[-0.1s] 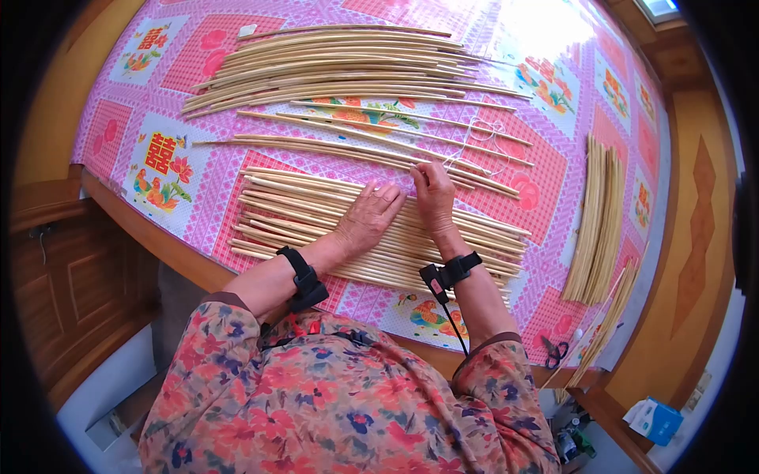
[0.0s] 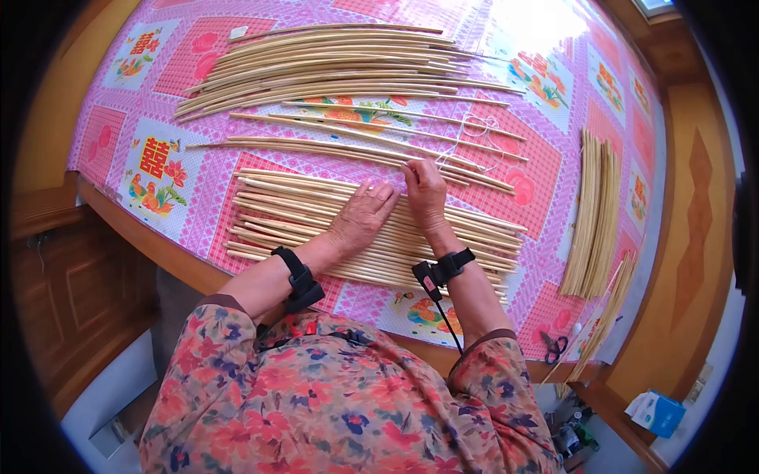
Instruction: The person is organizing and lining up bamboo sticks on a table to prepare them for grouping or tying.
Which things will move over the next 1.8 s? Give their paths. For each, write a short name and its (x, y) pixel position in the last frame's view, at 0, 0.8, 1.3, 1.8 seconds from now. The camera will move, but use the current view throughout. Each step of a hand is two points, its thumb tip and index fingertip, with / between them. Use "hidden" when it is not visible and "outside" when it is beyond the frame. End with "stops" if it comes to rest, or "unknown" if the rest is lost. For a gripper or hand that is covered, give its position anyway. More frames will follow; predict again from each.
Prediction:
white string: (461, 135) (457, 147) (455, 154) (455, 156)
left hand: (383, 212)/(397, 189) (381, 210)/(397, 186) (384, 209)/(398, 184) (355, 286)/(370, 277)
right hand: (405, 165)/(410, 164) (436, 195)/(438, 191) stops

